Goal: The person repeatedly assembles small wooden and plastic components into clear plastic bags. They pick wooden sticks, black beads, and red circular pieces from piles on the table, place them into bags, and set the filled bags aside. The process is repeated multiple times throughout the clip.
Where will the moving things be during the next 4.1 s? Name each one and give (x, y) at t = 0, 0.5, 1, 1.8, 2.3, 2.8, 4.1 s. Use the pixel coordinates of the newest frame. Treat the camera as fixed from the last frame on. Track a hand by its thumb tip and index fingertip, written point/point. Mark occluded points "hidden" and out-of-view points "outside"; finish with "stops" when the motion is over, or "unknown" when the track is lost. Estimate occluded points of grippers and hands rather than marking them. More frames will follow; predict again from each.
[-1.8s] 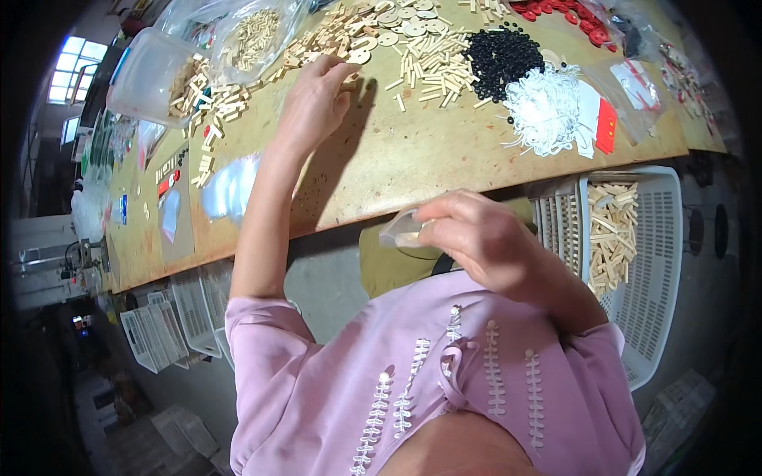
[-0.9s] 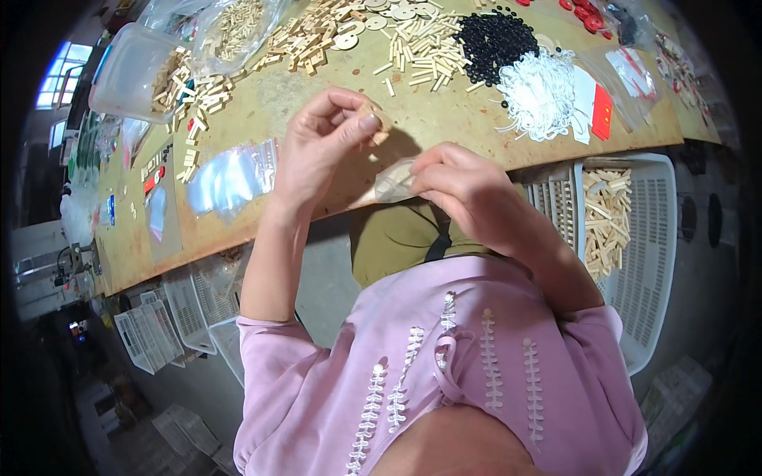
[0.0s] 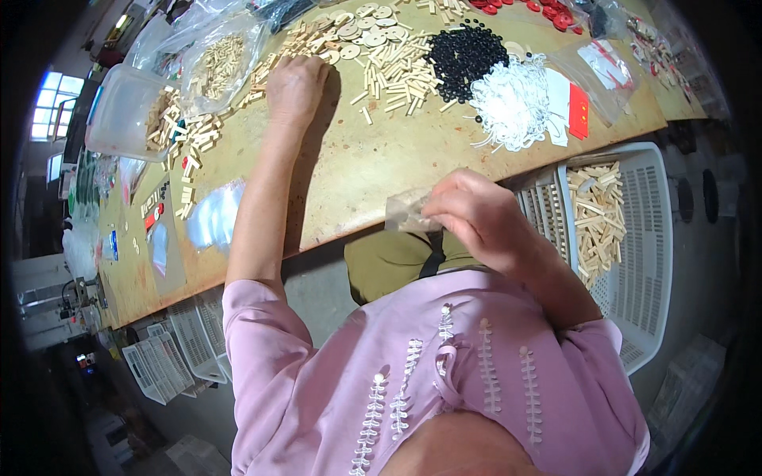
small clear zip bag: (410, 212) (412, 199) (428, 210) (432, 197) (427, 195) (459, 209) (462, 211)
few thin wooden sticks: hidden hidden (390, 91) (377, 87) (417, 154) hidden hidden
handful of black beads: hidden hidden hidden hidden hidden (465, 55) (440, 69)
left hand: (326, 67)/(319, 66) (410, 165)/(410, 157) (397, 97)/(387, 92) (379, 88)/(378, 85) (416, 162)/(419, 149) (465, 71)/(473, 44) (413, 39)/(458, 51)
right hand: (441, 216)/(429, 211) (433, 212)/(427, 204) (448, 220)/(444, 212) (455, 205)/(452, 197) (450, 214)/(445, 205) (482, 218)/(481, 212) (481, 216)/(481, 210)

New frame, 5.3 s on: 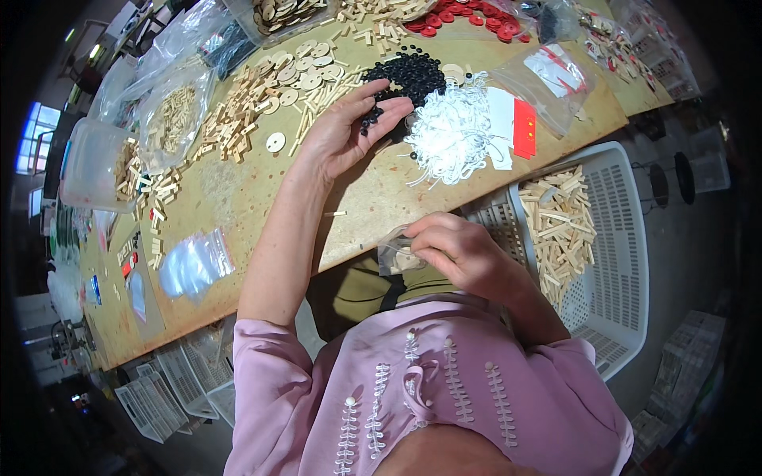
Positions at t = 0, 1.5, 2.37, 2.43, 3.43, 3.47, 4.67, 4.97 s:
small clear zip bag: (399, 252) (351, 193) (378, 206) (384, 205) (435, 163) (433, 158) (416, 155) (421, 152)
handful of black beads: (371, 118) (338, 113) hidden hidden hidden hidden hidden hidden
small wooden block: hidden hidden hidden hidden hidden hidden (352, 39) (378, 34)
left hand: (370, 93)/(391, 89) (278, 55)/(372, 65) (333, 59)/(341, 59) (344, 60)/(345, 60) (366, 32)/(371, 19) (363, 36)/(370, 21) (354, 47)/(348, 40) (371, 50)/(379, 28)
right hand: (420, 256)/(419, 247) (366, 178)/(366, 173) (408, 207)/(406, 198) (416, 219)/(413, 210) (461, 176)/(460, 168) (458, 170)/(457, 162) (441, 177)/(440, 169) (441, 162)/(443, 156)

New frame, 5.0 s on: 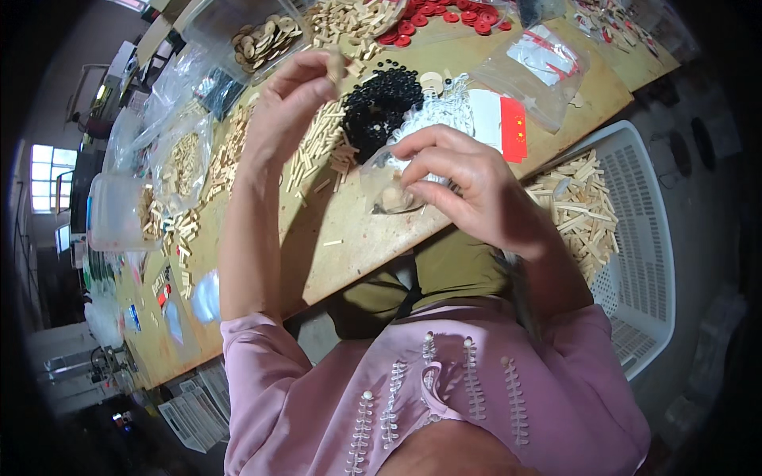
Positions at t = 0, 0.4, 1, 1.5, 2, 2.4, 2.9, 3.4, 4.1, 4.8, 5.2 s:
small clear zip bag: (391, 183) (378, 192) (375, 205) (370, 196) (353, 200) (347, 209) (335, 206) (323, 201) (331, 187) stops
small wooden block: (335, 68) (380, 160) hidden hidden hidden hidden hidden hidden hidden hidden hidden
red plastic wheel: hidden hidden hidden hidden hidden hidden hidden (424, 33) (322, 130) (332, 199) (329, 198)
left hand: (330, 87)/(335, 60) (368, 187)/(378, 146) (313, 72)/(303, 66) (343, 165)/(337, 138) (335, 194)/(328, 184) (330, 202)/(321, 203) (335, 212)/(327, 207) (323, 202)/(318, 198) (323, 188)/(318, 177) (327, 195)/(321, 183) (322, 191)/(315, 179)
right hand: (413, 190)/(413, 184) (400, 200)/(396, 193) (402, 219)/(398, 214) (392, 196)/(390, 192) (367, 188)/(363, 182) (357, 171)/(345, 167) (404, 42)/(415, 15) (422, 42)/(425, 26) (341, 134)/(308, 119) (397, 53)/(399, 47) (385, 63)/(387, 52)

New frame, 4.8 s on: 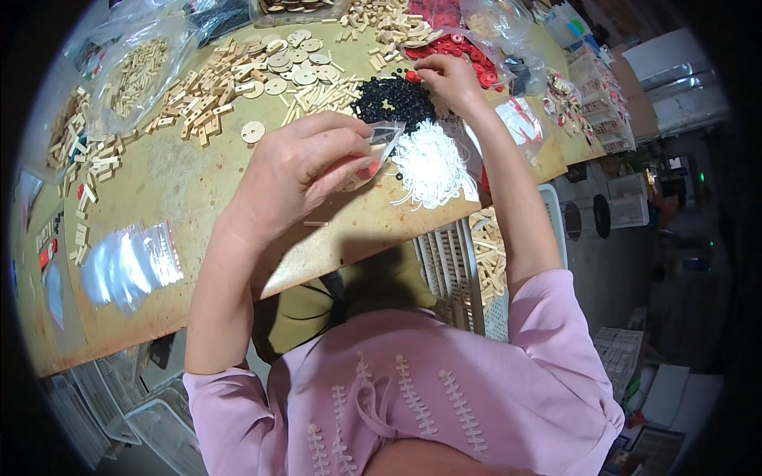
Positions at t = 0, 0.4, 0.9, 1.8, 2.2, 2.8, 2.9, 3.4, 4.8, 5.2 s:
small clear zip bag: (373, 155) (367, 153) (367, 151) (362, 173) (371, 180) (382, 193) (383, 193) (376, 194) (362, 177) (378, 184)
red plastic wheel: (369, 169) (363, 167) (361, 161) (362, 180) (369, 186) hidden hidden hidden hidden hidden
red plastic wheel: (413, 77) (413, 69) (368, 144) (365, 164) (375, 171) hidden hidden hidden hidden hidden
red flag sticker with yellow stars: (490, 168) (490, 168) (490, 168) (486, 157) (486, 153) (413, 144) (415, 148) (383, 195) (374, 181) (388, 191)
white string: hidden hidden hidden hidden hidden hidden hidden hidden (446, 200) (469, 171)
left hand: (365, 163)/(362, 149) (357, 157)/(355, 142) (353, 146)/(353, 136) (344, 154)/(341, 148) (355, 163)/(349, 156) (379, 189)/(377, 178) (382, 189)/(379, 178) (374, 176)/(379, 161) (353, 155)/(356, 140) (365, 174)/(368, 164)
right hand: (417, 69)/(417, 65) (411, 72)/(415, 64) (438, 93)/(426, 82) (469, 167)/(473, 149) (496, 145)/(494, 141) (458, 108)/(447, 97) (451, 111)/(439, 103) (397, 170)/(388, 175) (457, 204)/(457, 196) (492, 174)/(487, 170)

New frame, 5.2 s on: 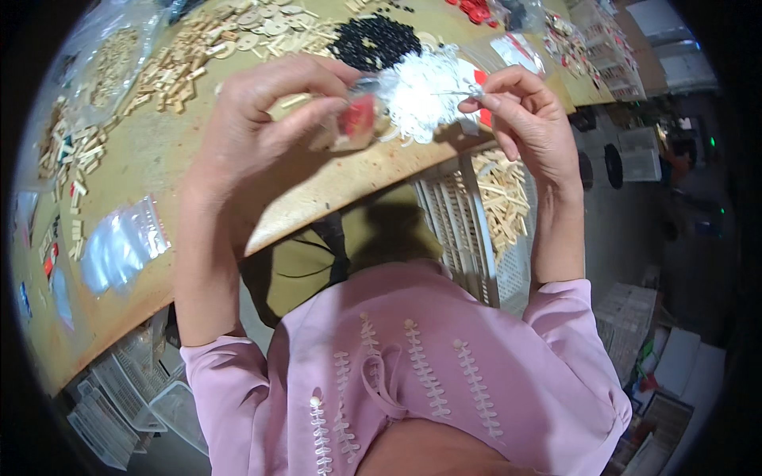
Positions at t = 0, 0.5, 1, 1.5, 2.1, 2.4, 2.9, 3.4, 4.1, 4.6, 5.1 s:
small clear zip bag: (354, 115) (359, 126) (359, 119) (364, 120) (365, 110) (351, 130) (376, 130) (456, 132) (479, 172) (492, 194) (492, 194)
small clear zip bag: hidden hidden hidden hidden hidden hidden hidden hidden (139, 230) (144, 236) (281, 198)
red flag sticker with yellow stars: (357, 115) (355, 129) (361, 126) (371, 118) (367, 108) (349, 134) (378, 135) hidden hidden hidden hidden
white string: (458, 95) (356, 99) (365, 93) (376, 96) (389, 99) (392, 106) (398, 117) hidden hidden hidden hidden
left hand: (336, 105)/(339, 95) (351, 118)/(348, 104) (344, 103)/(346, 89) (347, 99)/(350, 87) (341, 90)/(340, 74) (343, 98)/(339, 96) (336, 116)/(327, 117) (302, 61)/(305, 86) (159, 218)/(147, 224) (142, 238)/(145, 240) (298, 228)/(280, 219)
right hand: (486, 97)/(480, 93) (381, 124)/(372, 114) (386, 118)/(377, 96) (376, 106)/(368, 84) (399, 80)/(391, 72) (363, 95)/(358, 91) (403, 95)/(397, 92) (486, 87)/(467, 80) (531, 143)/(526, 135) (325, 205)/(310, 203) (304, 217)/(305, 227)

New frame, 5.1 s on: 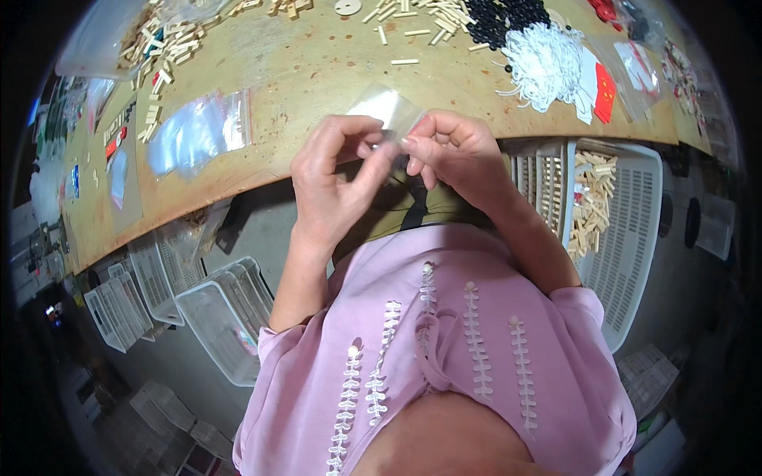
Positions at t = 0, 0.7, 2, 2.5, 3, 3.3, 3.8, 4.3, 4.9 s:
small clear zip bag: (386, 117) (379, 115) (386, 133) (346, 128) (372, 132) (399, 133) (405, 115) (432, 117) (426, 128)
small wooden block: hidden hidden (189, 79) (340, 93) (398, 135) hidden hidden hidden hidden
flat wooden piece: hidden hidden hidden hidden outside outside (421, 107) (454, 132) (445, 142)
left hand: (395, 151)/(379, 137) (399, 160)/(399, 153) (188, 87)/(184, 77) (320, 116)/(307, 62) (293, 2)/outside (297, 2)/outside (378, 58)/(400, 25) (354, 11)/(343, 3) (375, 20)/(358, 20)
right hand: (405, 141)/(402, 153) (420, 126)/(422, 148) (427, 151)/(406, 146) (382, 141)/(366, 134) (423, 155)/(420, 146) (443, 144)/(433, 131) (434, 136)/(429, 122) (465, 129)/(463, 119) (452, 134)/(451, 127)

